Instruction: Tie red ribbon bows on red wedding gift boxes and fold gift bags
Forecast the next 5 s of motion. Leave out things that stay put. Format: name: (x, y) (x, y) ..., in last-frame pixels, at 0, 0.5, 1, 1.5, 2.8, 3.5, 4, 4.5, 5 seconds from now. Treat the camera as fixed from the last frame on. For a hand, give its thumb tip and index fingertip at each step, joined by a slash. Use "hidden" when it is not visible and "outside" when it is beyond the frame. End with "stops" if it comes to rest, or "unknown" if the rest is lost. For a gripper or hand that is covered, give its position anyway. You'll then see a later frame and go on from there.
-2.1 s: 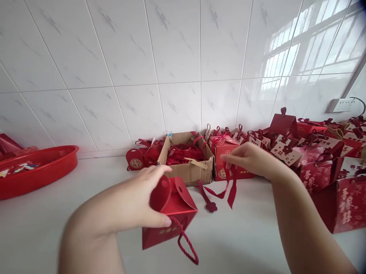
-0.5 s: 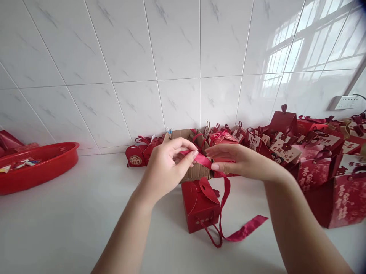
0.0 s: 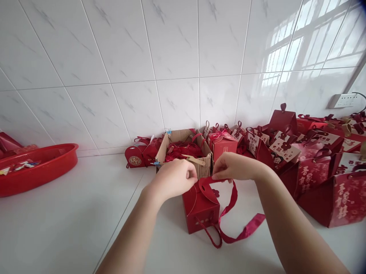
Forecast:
red gift box with rope handle: (201, 207) (202, 207) (202, 208) (203, 208) (203, 208) (202, 209) (202, 205) (194, 204) (194, 201)
red satin ribbon: (234, 194) (235, 197) (231, 199) (217, 191) (214, 192) (216, 194) (195, 186) (187, 187) (191, 185)
left hand: (194, 179)/(194, 185) (199, 188)/(193, 193) (197, 181)/(195, 182) (204, 201)/(186, 196) (189, 191)/(178, 196) (184, 185)/(184, 188) (169, 141)/(172, 144) (138, 134)/(140, 138) (170, 186)/(151, 180)
right hand: (214, 179)/(219, 183) (214, 183)/(219, 186) (205, 180)/(202, 183) (224, 135)/(223, 145) (195, 184)/(206, 185) (192, 185)/(199, 190) (225, 197)/(223, 191) (209, 204)/(204, 185) (207, 182)/(219, 181)

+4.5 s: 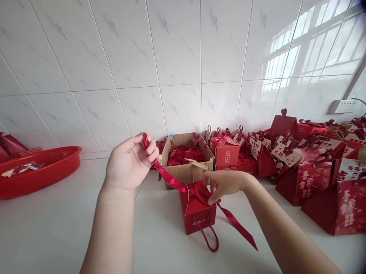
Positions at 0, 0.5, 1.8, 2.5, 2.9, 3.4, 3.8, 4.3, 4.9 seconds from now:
red gift box with rope handle: (198, 208) (199, 205) (199, 205) (199, 205) (199, 205) (199, 205) (205, 213) (209, 218) (205, 216)
red satin ribbon: (192, 190) (195, 189) (198, 191) (202, 180) (201, 180) (199, 181) (204, 189) (206, 193) (204, 190)
left hand: (145, 138)/(147, 142) (173, 190)/(155, 184) (170, 198)/(175, 195) (182, 159)/(173, 171) (181, 144)/(173, 159) (177, 138)/(187, 142) (191, 151)/(190, 141) (191, 150)/(191, 139) (188, 148)/(188, 138)
right hand: (212, 208)/(207, 189) (210, 186)/(222, 185) (220, 189)/(229, 181) (222, 153)/(217, 151) (216, 149)/(217, 153) (224, 136)/(228, 146) (231, 134)/(231, 140) (222, 139)/(224, 152) (228, 135)/(228, 146)

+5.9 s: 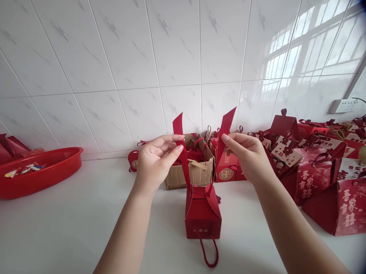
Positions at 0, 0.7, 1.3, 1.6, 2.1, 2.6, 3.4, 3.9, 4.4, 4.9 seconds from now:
red gift box with rope handle: (203, 214) (204, 214) (211, 215) (212, 215) (212, 215) (212, 215) (212, 215) (210, 213) stops
red satin ribbon: (201, 190) (202, 189) (209, 190) (209, 191) (209, 192) (210, 191) (209, 191) (207, 191) (204, 190) (203, 154)
left hand: (185, 147)/(184, 139) (187, 147)/(188, 138) (190, 150)/(191, 143) (185, 147)/(186, 141) (187, 147)/(187, 141) (185, 145)/(185, 139) (188, 147)/(189, 139) (186, 146)/(186, 135) (191, 145)/(188, 136) (203, 147)/(189, 136)
right hand: (223, 136)/(223, 150) (224, 136)/(221, 149) (228, 134)/(227, 146) (222, 137)/(223, 151) (202, 165)/(200, 178) (204, 156)/(207, 168) (228, 134)/(222, 141) (227, 134)/(222, 140) (218, 140)/(215, 139) (207, 152)/(199, 156)

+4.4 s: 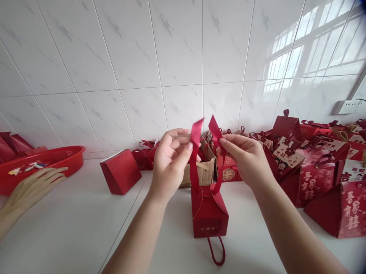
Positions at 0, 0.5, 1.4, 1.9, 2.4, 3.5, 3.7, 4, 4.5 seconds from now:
red gift box with rope handle: (209, 212) (209, 212) (209, 212) (209, 212) (209, 212) (211, 213) (211, 213) (211, 214) (216, 222)
red satin ribbon: (206, 190) (205, 154) (212, 164) (208, 156) (213, 173) (208, 199) (208, 197) (209, 199) (216, 200)
left hand: (194, 144)/(191, 136) (206, 147)/(192, 135) (205, 155)/(208, 166) (204, 151)/(206, 168) (179, 182)/(179, 170) (202, 198)/(193, 196) (199, 192)/(192, 206) (198, 194)/(184, 204) (202, 204)/(190, 208)
right hand: (220, 140)/(217, 139) (209, 152)/(202, 156) (218, 159)/(218, 166) (216, 155)/(210, 156) (254, 165)/(255, 176) (217, 193)/(229, 202) (216, 194)/(231, 206) (220, 193)/(236, 203) (230, 196)/(227, 202)

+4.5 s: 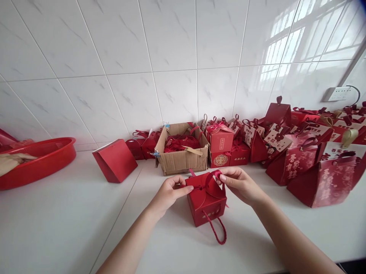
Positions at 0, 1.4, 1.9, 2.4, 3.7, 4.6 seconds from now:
red gift box with rope handle: (206, 200) (214, 208) (215, 211) (211, 212) (205, 211) (205, 209)
left hand: (194, 186)/(183, 190) (195, 190)/(184, 201) (211, 168)/(214, 171) (210, 187)/(207, 186) (203, 182)/(205, 184) (203, 185)/(205, 185)
right hand: (219, 178)/(217, 183) (209, 181)/(208, 185) (210, 192)/(207, 198) (209, 183)/(212, 197) (205, 186)/(206, 199) (213, 177)/(209, 182)

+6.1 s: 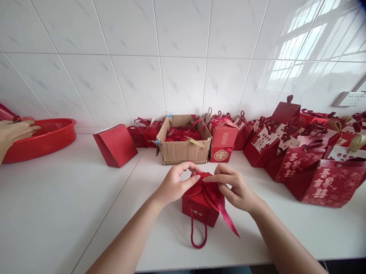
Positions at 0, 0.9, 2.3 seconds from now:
left hand: (199, 174)/(201, 174) (200, 179)/(199, 181) (200, 187)/(196, 188)

